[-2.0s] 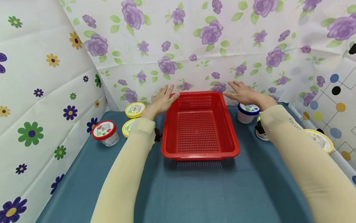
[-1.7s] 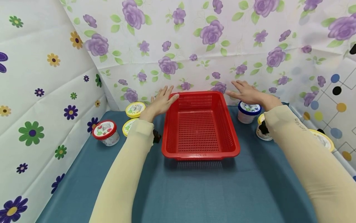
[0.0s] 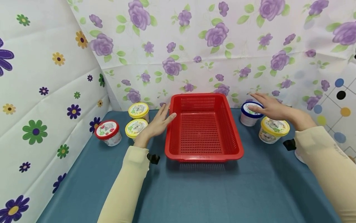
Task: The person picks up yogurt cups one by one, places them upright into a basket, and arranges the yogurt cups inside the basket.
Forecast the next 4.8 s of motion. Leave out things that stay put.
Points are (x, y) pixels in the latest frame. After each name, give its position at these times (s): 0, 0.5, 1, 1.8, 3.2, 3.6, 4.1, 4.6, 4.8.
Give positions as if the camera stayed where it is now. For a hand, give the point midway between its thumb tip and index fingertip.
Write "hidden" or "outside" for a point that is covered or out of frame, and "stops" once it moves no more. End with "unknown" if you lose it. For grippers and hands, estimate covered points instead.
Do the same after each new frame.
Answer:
left hand: (171, 108) (168, 115) (166, 119) (165, 126) (169, 128) stops
right hand: (245, 101) (254, 107) (261, 112) (269, 116) (275, 120) (275, 120) (270, 118) (266, 119) (265, 119)

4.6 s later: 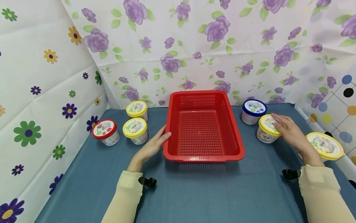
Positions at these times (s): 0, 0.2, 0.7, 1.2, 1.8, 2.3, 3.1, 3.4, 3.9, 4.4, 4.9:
right hand: (268, 117) (267, 117) (264, 120) (263, 122) (262, 123) (262, 123) (262, 122) (262, 122) (263, 122) (261, 123) (260, 119)

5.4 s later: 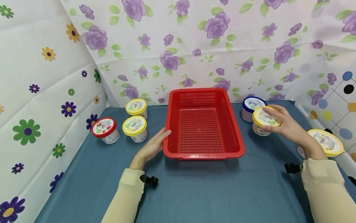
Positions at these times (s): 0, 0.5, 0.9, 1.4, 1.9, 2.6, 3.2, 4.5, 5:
yogurt cup with yellow lid: (265, 121) (263, 119) (260, 117) (258, 114) (256, 110) (250, 105) (244, 97) (227, 89) (215, 90)
right hand: (257, 116) (255, 114) (252, 112) (250, 110) (249, 106) (243, 100) (237, 93) (220, 85) (209, 86)

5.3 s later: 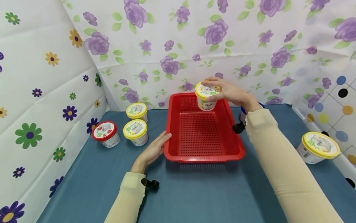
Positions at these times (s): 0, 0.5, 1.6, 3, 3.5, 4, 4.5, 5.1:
yogurt cup with yellow lid: (207, 96) (196, 100) (188, 107) (186, 111) stops
right hand: (202, 91) (190, 95) (182, 103) (180, 109) (179, 108) (180, 107) (184, 104) (190, 97)

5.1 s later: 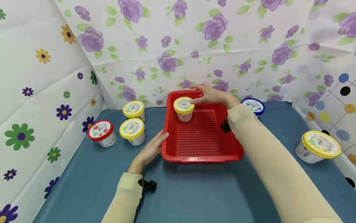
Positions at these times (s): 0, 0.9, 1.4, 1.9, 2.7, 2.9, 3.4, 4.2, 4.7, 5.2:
right hand: (188, 95) (194, 97) (199, 95) (217, 98) (240, 106) (245, 109) (263, 114) (291, 119) (303, 123) (304, 129)

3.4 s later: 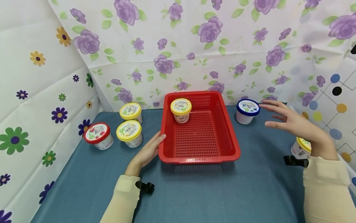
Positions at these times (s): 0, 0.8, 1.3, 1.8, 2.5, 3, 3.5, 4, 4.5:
yogurt cup with yellow lid: (304, 148) (304, 148) (304, 148) (304, 148) (308, 146) (306, 146) (293, 139) (284, 137) (285, 137)
right hand: (258, 114) (285, 119) (297, 122) (298, 129) (299, 137) (298, 137) (286, 130) (277, 129) (278, 129)

